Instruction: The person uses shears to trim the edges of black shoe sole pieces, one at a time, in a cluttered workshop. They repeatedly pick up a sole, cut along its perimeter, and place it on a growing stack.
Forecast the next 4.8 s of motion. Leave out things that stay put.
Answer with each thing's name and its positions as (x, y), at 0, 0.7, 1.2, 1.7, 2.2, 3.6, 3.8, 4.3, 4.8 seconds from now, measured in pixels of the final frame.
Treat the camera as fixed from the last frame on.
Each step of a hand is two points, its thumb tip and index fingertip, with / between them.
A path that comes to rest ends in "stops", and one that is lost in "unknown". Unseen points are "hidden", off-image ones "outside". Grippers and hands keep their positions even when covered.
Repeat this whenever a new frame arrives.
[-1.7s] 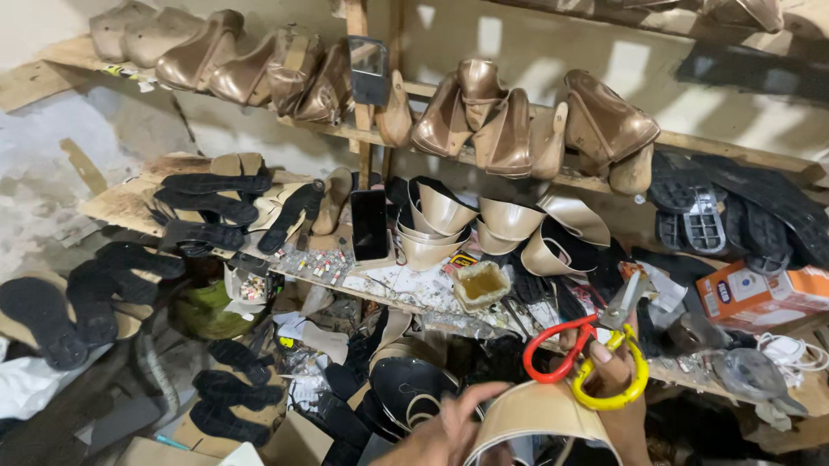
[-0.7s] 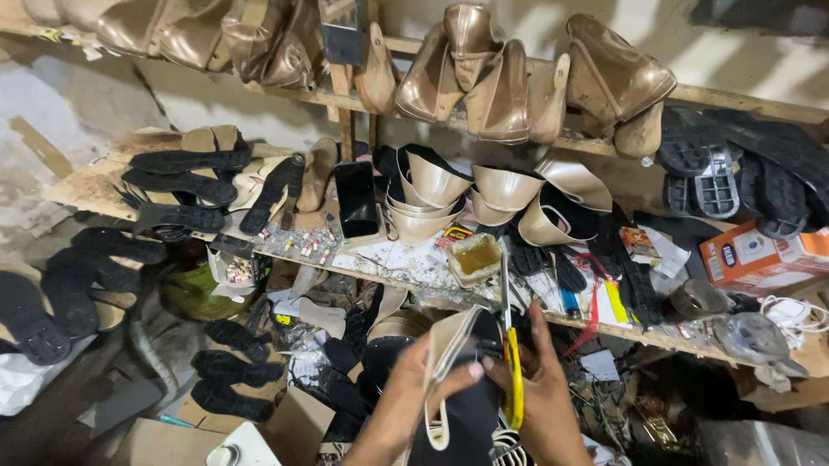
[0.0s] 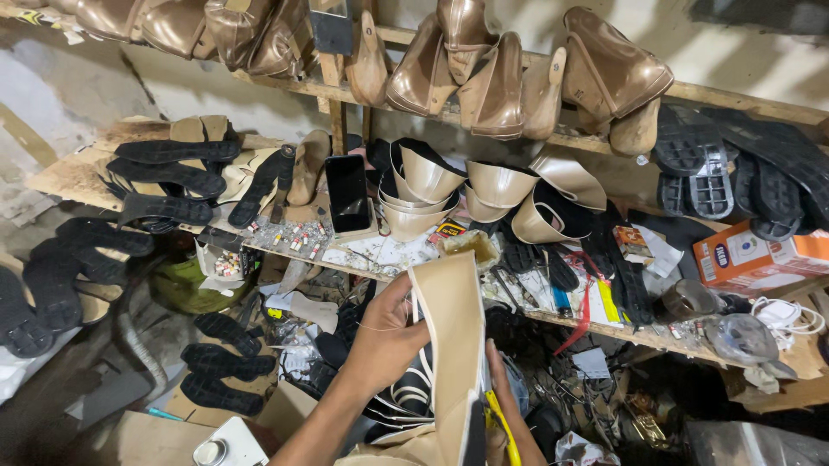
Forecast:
red and yellow handled shears: (492, 399) (494, 385) (498, 384) (474, 390) (470, 388) (515, 378) (536, 315) (555, 292) (546, 388)
beige shoe upper with black lining: (451, 356) (456, 364) (470, 351) (399, 320) (363, 276) (438, 302) (467, 273) (473, 271) (446, 201)
left hand: (447, 318)/(445, 272) (462, 338)/(460, 287) (457, 337)/(462, 297) (442, 324)/(440, 288) (434, 339)/(431, 288) (468, 398)/(479, 338) (464, 344)/(487, 314) (464, 333)/(424, 271) (445, 251)/(404, 215)
right hand: (478, 391)/(494, 344) (485, 388)/(495, 335) (501, 330)/(466, 329) (468, 418)/(500, 347) (459, 408)/(503, 339) (515, 391)/(539, 337) (525, 320)/(553, 292) (519, 292)/(573, 257) (544, 399)/(596, 348)

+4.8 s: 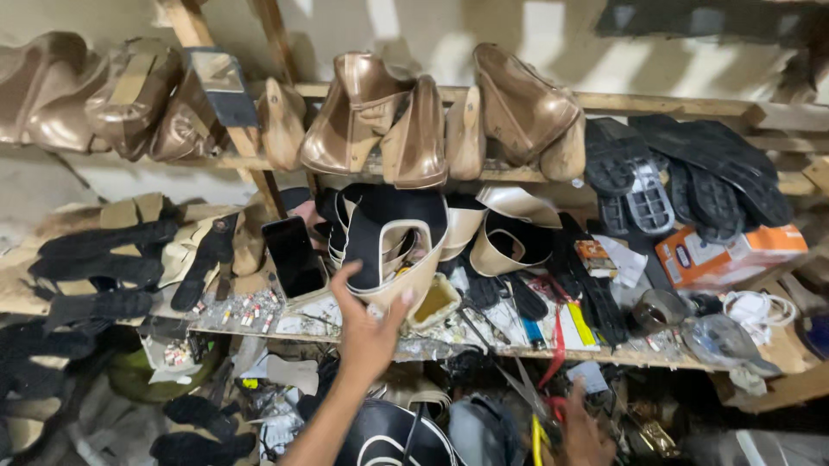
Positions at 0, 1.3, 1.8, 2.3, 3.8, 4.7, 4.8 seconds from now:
red and yellow handled shears: (541, 417) (413, 430) (406, 425) outside (522, 462) (534, 446) (520, 453)
beige shoe upper with black lining: (395, 249) (396, 199) stops
left hand: (407, 297)/(359, 266) (371, 445)/(376, 412) (403, 398)/(422, 394) (391, 449)/(419, 441) outside/(477, 450) (34, 406)/outside (70, 389)/(48, 352)
right hand: (542, 429)/(584, 365) (428, 463)/(462, 353) (539, 406)/(616, 345) (507, 465)/(515, 410) outside/(581, 406) outside/(565, 406) outside/(547, 400)

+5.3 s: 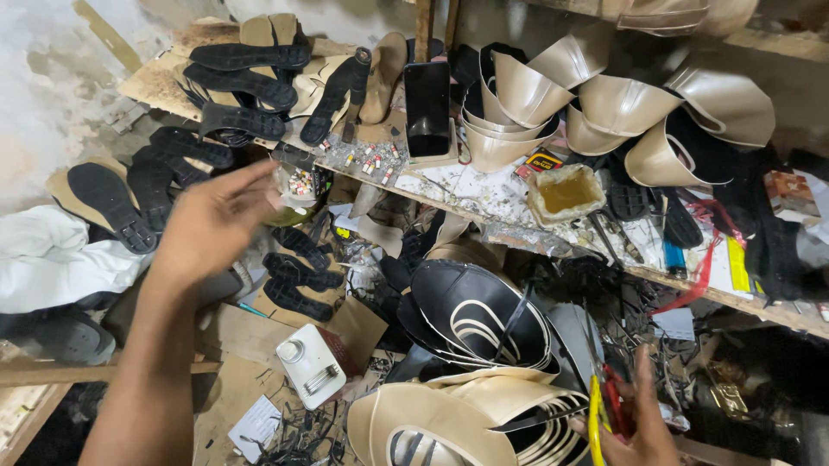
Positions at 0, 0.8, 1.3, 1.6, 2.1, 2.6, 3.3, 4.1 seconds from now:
red and yellow handled shears: (600, 382) (587, 392) (587, 392) (598, 393) (632, 395) (583, 370) (534, 376) (533, 374)
beige shoe upper with black lining: (430, 427) (430, 427) (430, 427) (430, 427) (420, 423) (479, 343) (497, 348) (487, 344)
left hand: (285, 202)/(279, 160) (400, 185)/(387, 179) (294, 213)/(296, 206) (373, 249)/(377, 236) (448, 457)/(485, 427) (465, 292)/(468, 266) (490, 285)/(501, 266) (496, 295)/(502, 280)
right hand: (576, 415)/(646, 345) (574, 432)/(630, 362) (575, 425)/(630, 363) (577, 424)/(654, 368) (631, 423)/(670, 362) (594, 393)/(609, 337) (546, 309)/(510, 306) (539, 368)/(540, 326)

